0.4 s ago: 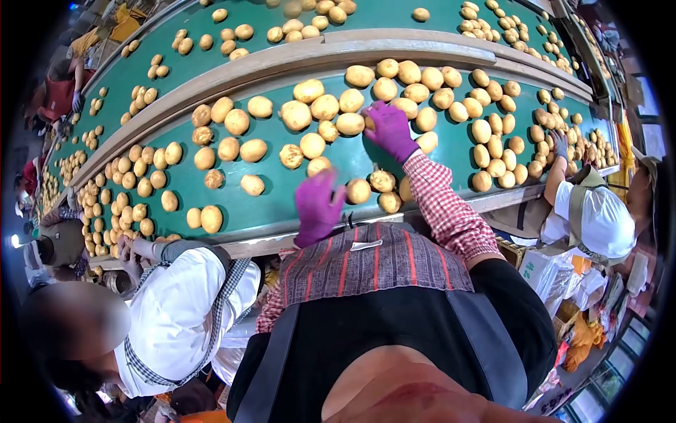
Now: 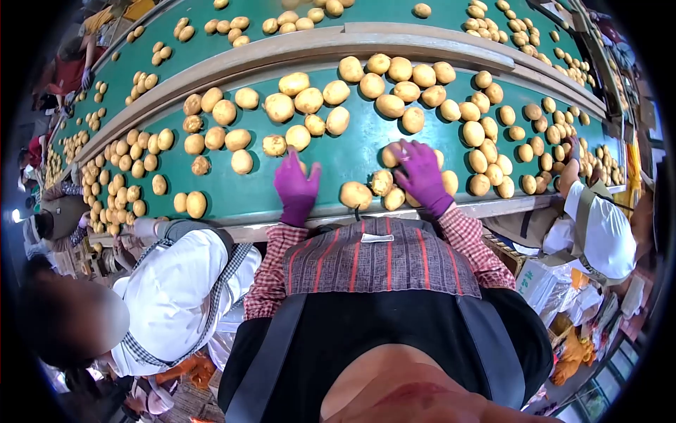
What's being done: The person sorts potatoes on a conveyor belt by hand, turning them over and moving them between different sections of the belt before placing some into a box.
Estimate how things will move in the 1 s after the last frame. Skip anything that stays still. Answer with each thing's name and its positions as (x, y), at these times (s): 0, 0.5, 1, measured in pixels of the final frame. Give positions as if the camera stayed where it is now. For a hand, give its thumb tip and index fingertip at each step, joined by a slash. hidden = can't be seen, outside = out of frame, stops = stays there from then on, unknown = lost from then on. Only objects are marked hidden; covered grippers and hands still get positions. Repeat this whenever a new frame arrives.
yellow potato: (393, 155) (417, 159) (417, 159)
yellow potato: (299, 169) (395, 168) (401, 163)
yellow potato: (448, 183) (461, 188) (479, 139)
left hand: (321, 167)/(294, 148) (410, 184)/(405, 157) (422, 187)/(397, 159)
right hand: (397, 173)/(394, 146) (452, 185)/(457, 173) (490, 122)/(497, 110)

